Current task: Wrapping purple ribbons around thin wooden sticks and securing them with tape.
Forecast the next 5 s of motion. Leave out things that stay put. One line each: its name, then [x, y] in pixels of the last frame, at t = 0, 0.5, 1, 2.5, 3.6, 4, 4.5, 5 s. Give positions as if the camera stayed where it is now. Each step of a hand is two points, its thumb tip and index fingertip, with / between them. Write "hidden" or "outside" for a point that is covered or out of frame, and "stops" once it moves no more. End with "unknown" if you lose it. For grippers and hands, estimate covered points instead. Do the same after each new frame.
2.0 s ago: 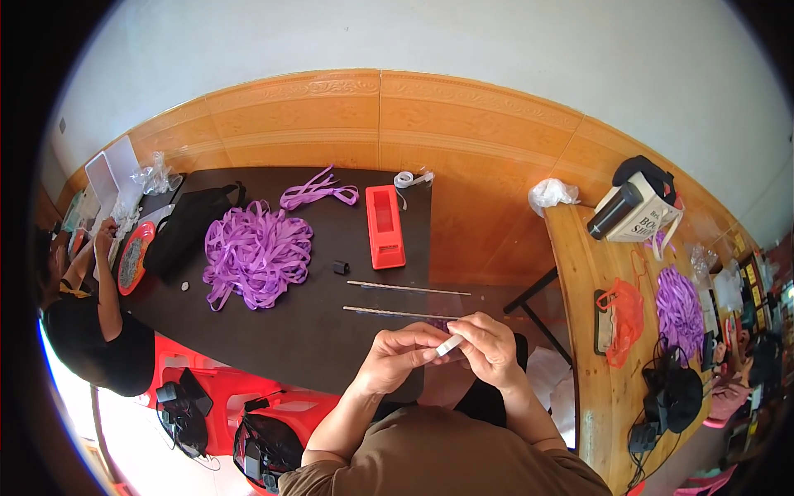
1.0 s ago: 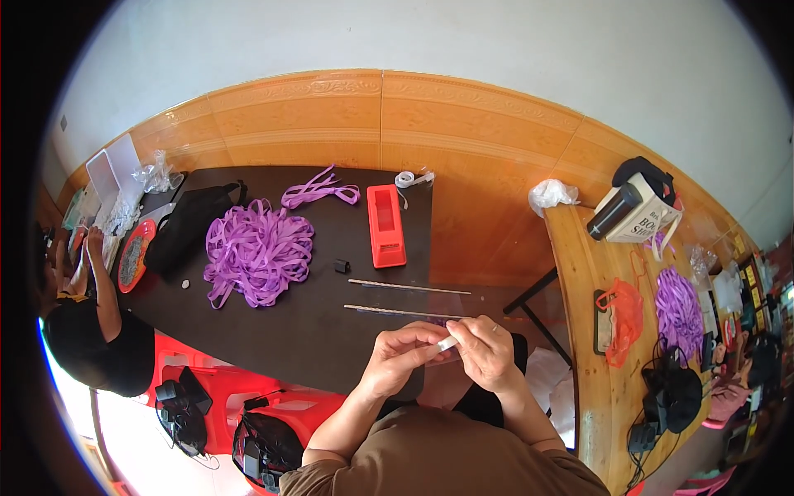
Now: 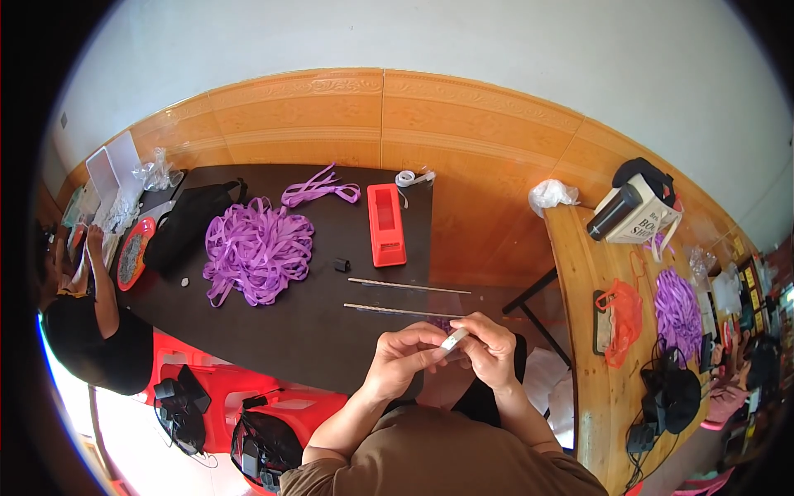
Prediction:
left hand: [440, 353]/[449, 344] [444, 354]/[452, 340] [443, 351]/[450, 332] [443, 347]/[448, 332] [439, 344]/[446, 332] [444, 344]/[450, 323] stops

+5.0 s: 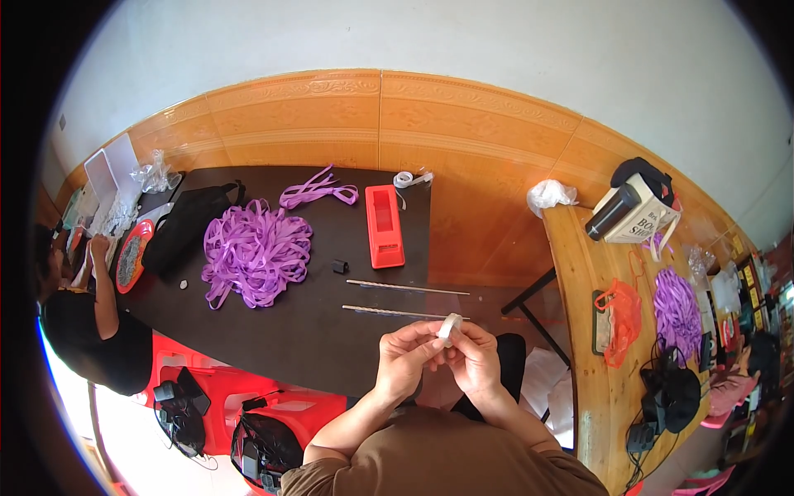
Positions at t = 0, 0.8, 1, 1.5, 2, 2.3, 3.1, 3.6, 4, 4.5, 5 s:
small roll of clear tape: [450, 329] [450, 329] [449, 329] [452, 329] [447, 337] [455, 336] [446, 344] [444, 343] [446, 343] [448, 342] [442, 345]
left hand: [439, 340]/[445, 325] [441, 342]/[446, 323] [439, 341]/[445, 325] [439, 345]/[446, 324] [437, 344]/[446, 334] [437, 348]/[447, 340] [434, 350]/[438, 344] stops
right hand: [455, 332]/[450, 328] [452, 326]/[448, 323] [452, 328]/[449, 324] [456, 327]/[453, 322] [460, 332]/[457, 319] [462, 332]/[465, 317] [456, 341]/[457, 322] stops

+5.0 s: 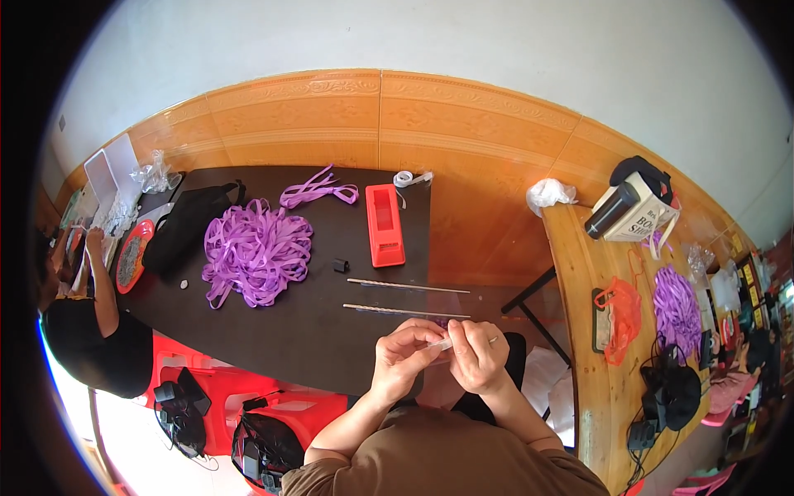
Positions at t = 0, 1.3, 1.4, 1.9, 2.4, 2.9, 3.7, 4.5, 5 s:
small roll of clear tape: [443, 343] [446, 340] [446, 341] [440, 342] [451, 340] [454, 340] [461, 331] [454, 335] [446, 345]
right hand: [455, 340]/[453, 324] [455, 337]/[455, 323] [454, 337]/[456, 323] [455, 342]/[451, 328] [460, 336]/[459, 325] [462, 337]/[460, 324] [461, 332]/[463, 325] [464, 340]/[456, 326] [455, 350]/[448, 346]

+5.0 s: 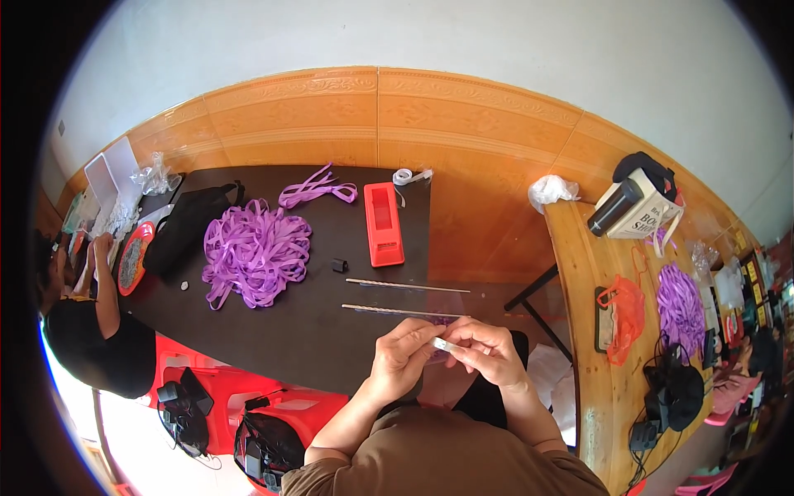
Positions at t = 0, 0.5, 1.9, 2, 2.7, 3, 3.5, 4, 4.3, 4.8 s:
small roll of clear tape: [445, 346] [442, 345] [435, 345] [435, 345] [436, 343] [437, 345] [436, 343] [434, 343] [429, 341] [433, 347]
left hand: [433, 344]/[441, 329] [430, 340]/[438, 327] [423, 339]/[433, 324] [424, 339]/[434, 324] [424, 337]/[432, 321] [422, 337]/[433, 324] [419, 335]/[430, 321] [417, 339]/[427, 321] [415, 335]/[426, 319] [417, 338]/[430, 324]
right hand: [454, 351]/[448, 346] [455, 349]/[445, 342] [448, 350]/[437, 342] stops

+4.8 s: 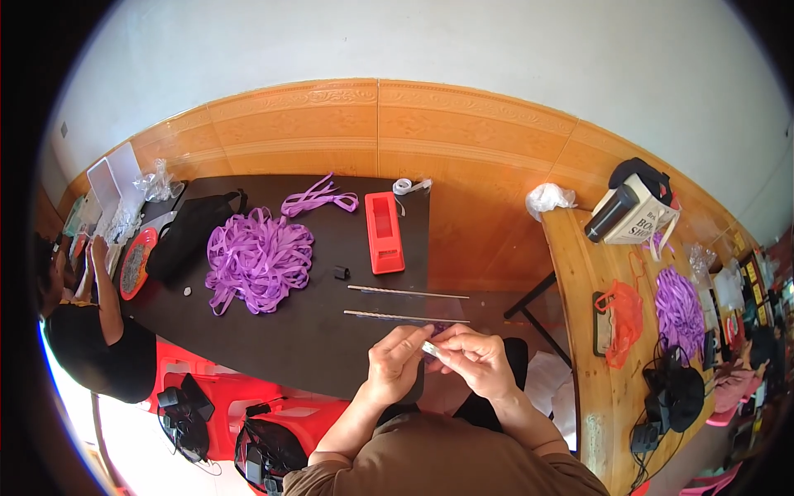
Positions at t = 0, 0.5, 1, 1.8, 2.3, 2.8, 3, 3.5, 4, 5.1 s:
small roll of clear tape: [433, 350] [435, 350] [433, 348] [435, 347] [435, 345] [432, 344] [434, 346] [431, 343] [444, 329] [447, 333]
right hand: [442, 353]/[432, 346] [446, 352]/[433, 347] [445, 353]/[434, 344] [441, 353]/[432, 343] [442, 353]/[432, 342] [444, 352]/[433, 342] [444, 352]/[433, 343] [440, 357]/[433, 342] [453, 349]/[451, 330] [456, 354]/[450, 335]

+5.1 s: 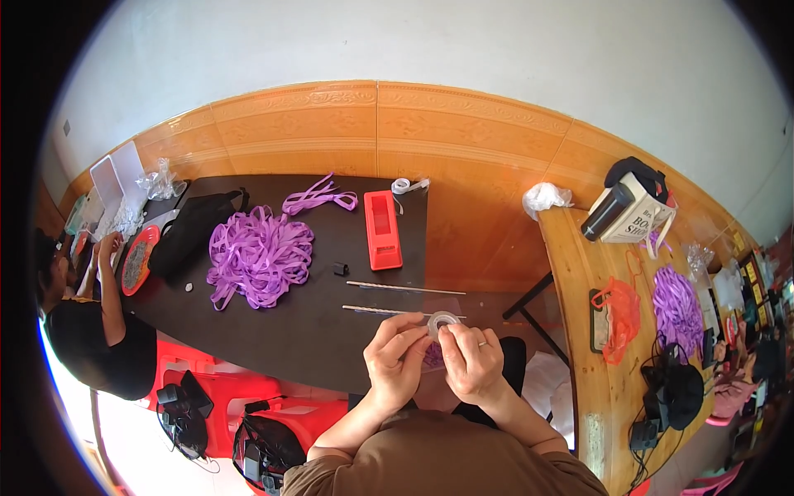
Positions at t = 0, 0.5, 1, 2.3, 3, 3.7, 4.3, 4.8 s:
left hand: [425, 337]/[426, 328] [427, 338]/[428, 331] [429, 340]/[431, 332] [433, 337]/[434, 326] [431, 339]/[431, 336] [430, 337]/[428, 331] [414, 328]/[416, 328] [410, 323]/[417, 327]

